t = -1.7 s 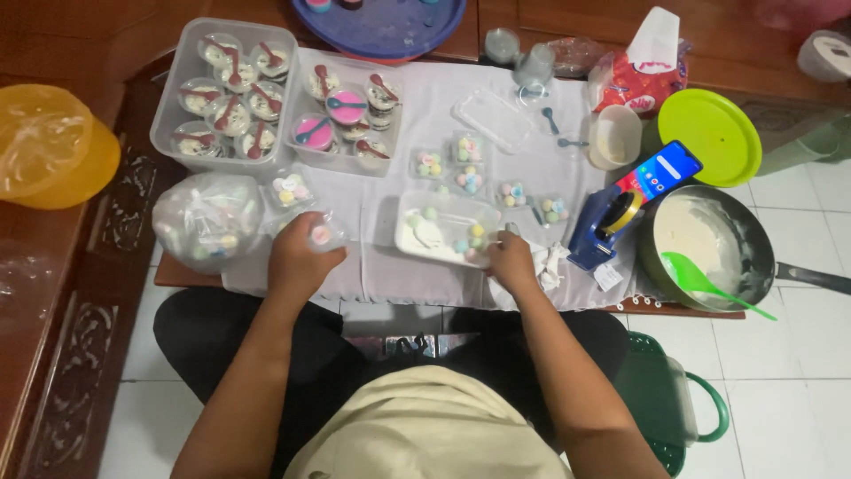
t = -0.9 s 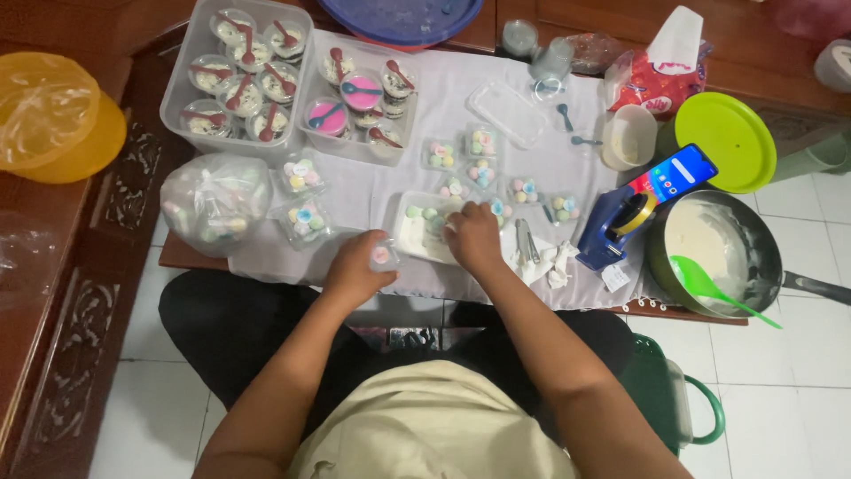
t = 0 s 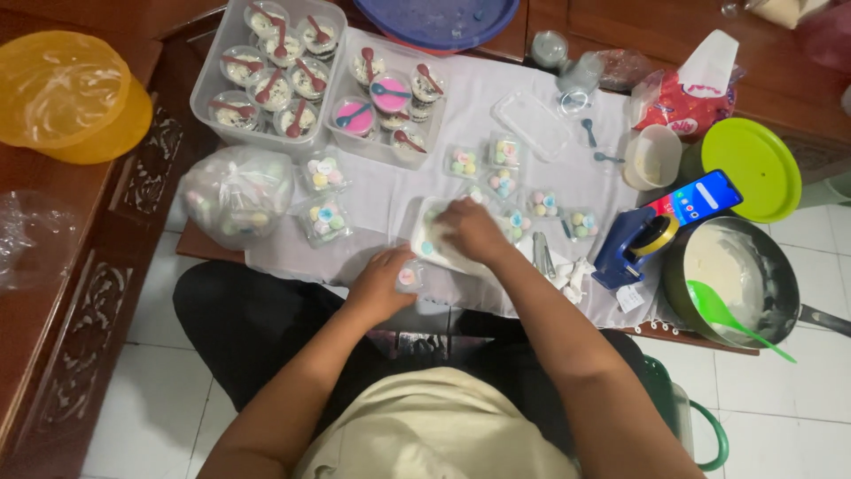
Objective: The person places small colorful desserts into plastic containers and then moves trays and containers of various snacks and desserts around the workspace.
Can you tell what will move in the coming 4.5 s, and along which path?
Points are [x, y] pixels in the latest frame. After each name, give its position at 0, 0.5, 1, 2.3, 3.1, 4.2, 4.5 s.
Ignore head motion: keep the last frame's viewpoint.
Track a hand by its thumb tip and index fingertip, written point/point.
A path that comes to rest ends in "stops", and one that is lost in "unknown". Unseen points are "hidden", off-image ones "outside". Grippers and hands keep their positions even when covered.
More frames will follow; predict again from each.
small clear dessert box with pink sticker: [408, 275] [404, 267] [399, 269] [394, 263] stops
left hand: [410, 301]/[411, 260] [412, 295]/[402, 251] [412, 297]/[404, 250] [410, 294]/[397, 249] [403, 283]/[393, 240] stops
right hand: [446, 236]/[442, 222] [482, 226]/[480, 204] [436, 214]/[437, 211] [428, 244]/[429, 223] [430, 248]/[429, 232] stops

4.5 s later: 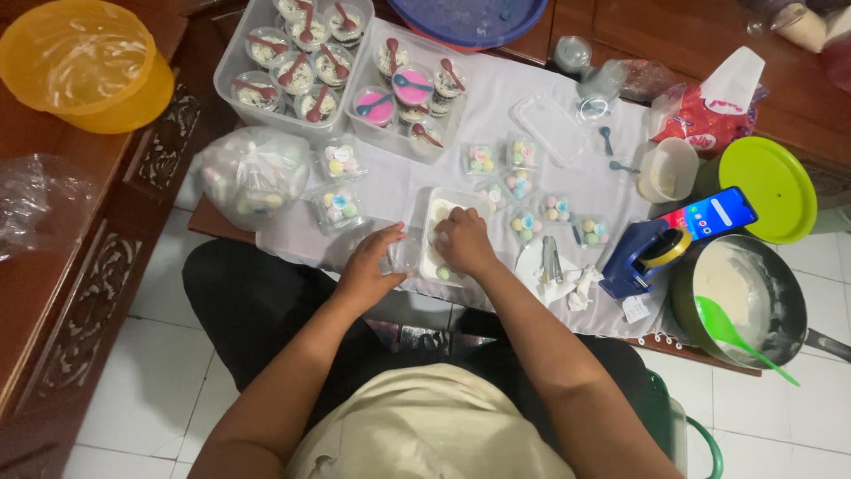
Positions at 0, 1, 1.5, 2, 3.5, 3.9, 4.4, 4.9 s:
left hand: [404, 278]/[404, 237] [409, 261]/[408, 218] [405, 268]/[405, 226] stops
right hand: [437, 247]/[440, 233] [463, 240]/[464, 229] [437, 254]/[436, 233] [438, 255]/[439, 238] [439, 248]/[438, 233] [436, 250]/[436, 232] [434, 249]/[437, 233] [438, 255]/[437, 233]

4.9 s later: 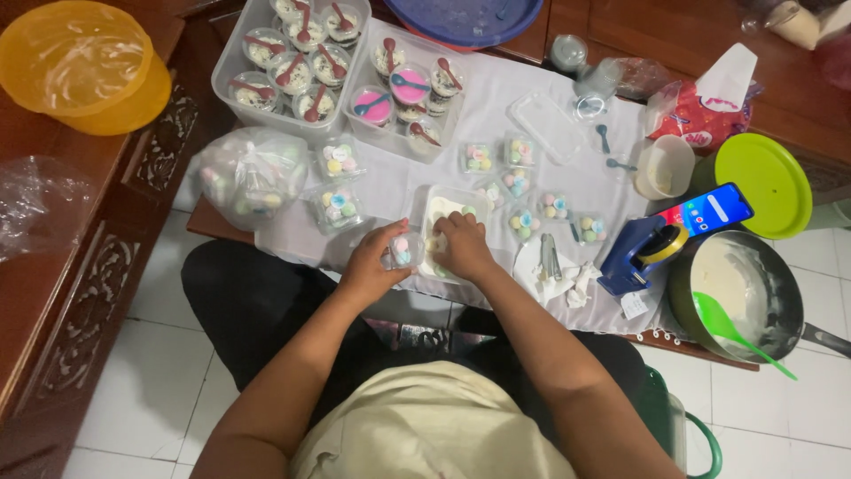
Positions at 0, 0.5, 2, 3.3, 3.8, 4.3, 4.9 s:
small clear dessert box with pink sticker: [400, 250] [401, 245] [401, 244] [401, 245] [401, 246] [404, 243] [415, 239]
yellow dessert ball: [435, 243] [434, 228] [403, 245] [402, 247] [403, 247] [407, 245] [410, 232]
green dessert ball: [442, 273] [442, 273] hidden [438, 240] [439, 245] [442, 228] [422, 246]
left hand: [410, 275]/[406, 231] [405, 267]/[404, 225] [399, 260]/[398, 224] [400, 260]/[398, 227] [402, 259]/[399, 228] [401, 260]/[400, 224] [430, 265]/[410, 221]
right hand: [438, 258]/[437, 235] [432, 242]/[438, 224] [439, 247]/[446, 235] [438, 250]/[437, 233] [438, 255]/[437, 237] [438, 240]/[446, 223] [456, 238]/[455, 238]

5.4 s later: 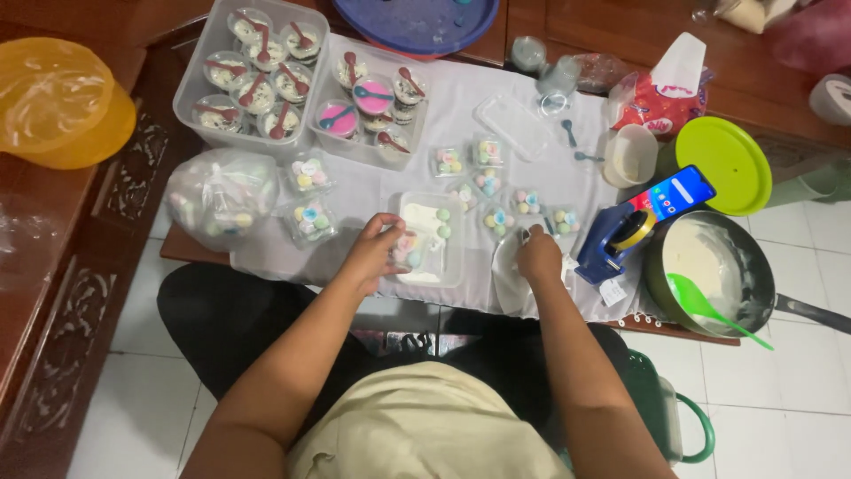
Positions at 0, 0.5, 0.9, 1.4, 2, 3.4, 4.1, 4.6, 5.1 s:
small clear dessert box with pink sticker: [407, 251] [434, 236] [425, 225] [423, 233] [445, 239] [362, 180] stops
small clear dessert box with blue sticker: [499, 221] [499, 221] [499, 221] [499, 221] [499, 221] [499, 221] [493, 215] [489, 212] [469, 225]
small metal stapler: [527, 241] [572, 239] [462, 252] [482, 222] [466, 220] [492, 237] [492, 237] [503, 245] [511, 250]
left hand: [399, 223]/[399, 220] [436, 237]/[426, 217] [421, 216]/[404, 209] [425, 232]/[412, 211] [451, 253]/[446, 230] [317, 198]/[297, 181] [381, 229]/[372, 209] [443, 237]/[436, 214] [483, 232]/[466, 210]
right hand: [524, 248]/[531, 235] [584, 219]/[576, 220] [461, 269]/[459, 246] [480, 215]/[499, 197] [496, 191]/[494, 184] [369, 175]/[384, 160] [483, 187]/[486, 188] [480, 228]/[498, 183] [511, 244]/[525, 240]

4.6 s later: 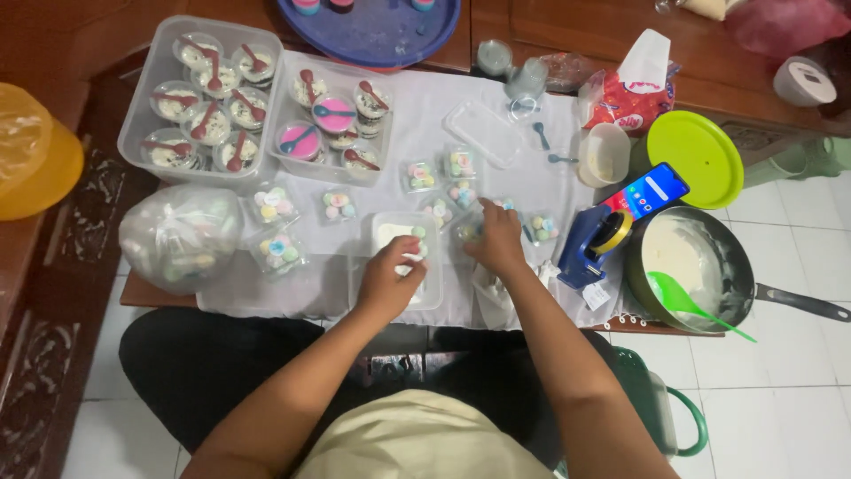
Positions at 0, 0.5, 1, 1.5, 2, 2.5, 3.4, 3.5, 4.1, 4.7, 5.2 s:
small clear dessert box with blue sticker: [472, 232] [452, 249] [442, 249] [462, 252] [468, 261] [465, 269] [452, 271] [454, 272] [472, 270] [446, 260] [457, 246]
small metal stapler: [488, 269] [496, 270] [518, 264] [488, 257] [486, 256] [486, 265] [498, 267] [498, 268] stops
left hand: [426, 265]/[418, 241] [467, 256]/[448, 232] [452, 255]/[445, 230] [463, 263]/[477, 239] [468, 251]/[481, 238] [466, 253]/[477, 252] [446, 246]/[452, 247] [452, 251]/[456, 253] [466, 269]/[471, 268] [438, 236]/[442, 240] [468, 277]/[449, 214]
right hand: [465, 248]/[479, 201] [497, 261]/[511, 255] [522, 256]/[519, 247] [481, 271]/[487, 256] [478, 266]/[489, 253] [474, 266]/[478, 264] [486, 259]/[489, 251] [470, 256]/[471, 252] [481, 265]/[482, 268] [520, 246]/[520, 246] [476, 245]/[477, 243]

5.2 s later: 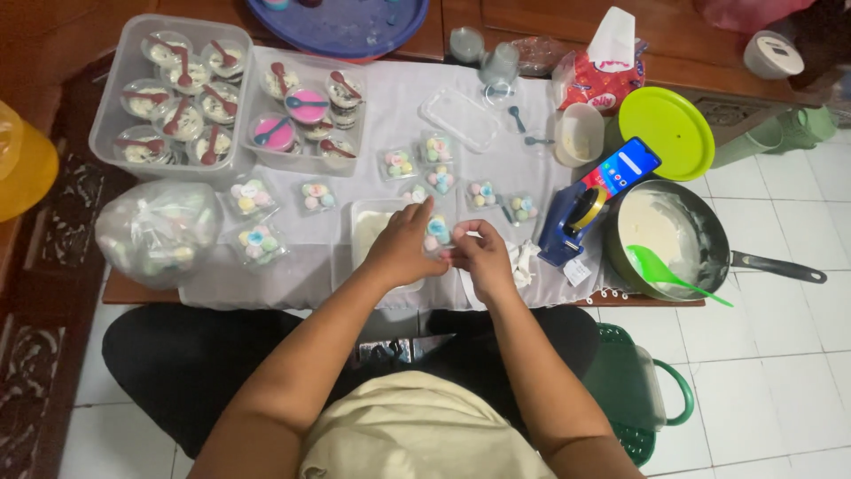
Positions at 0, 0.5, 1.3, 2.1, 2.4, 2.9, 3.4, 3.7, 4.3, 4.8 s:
small clear dessert box with blue sticker: [437, 234] [441, 241] hidden [340, 228] [325, 262] stops
left hand: [449, 264]/[428, 202] [437, 266]/[443, 215] [370, 251]/[374, 247] [358, 253]/[345, 213] [351, 278]/[329, 237] [356, 285]/[336, 244] stops
right hand: [457, 232]/[458, 230] [458, 243]/[461, 237] [433, 246]/[440, 237] [401, 258]/[401, 248] [374, 257]/[377, 245] [370, 252]/[371, 239] [369, 250]/[370, 228] [370, 251]/[371, 229] [371, 255]/[371, 236] [371, 254]/[372, 238]

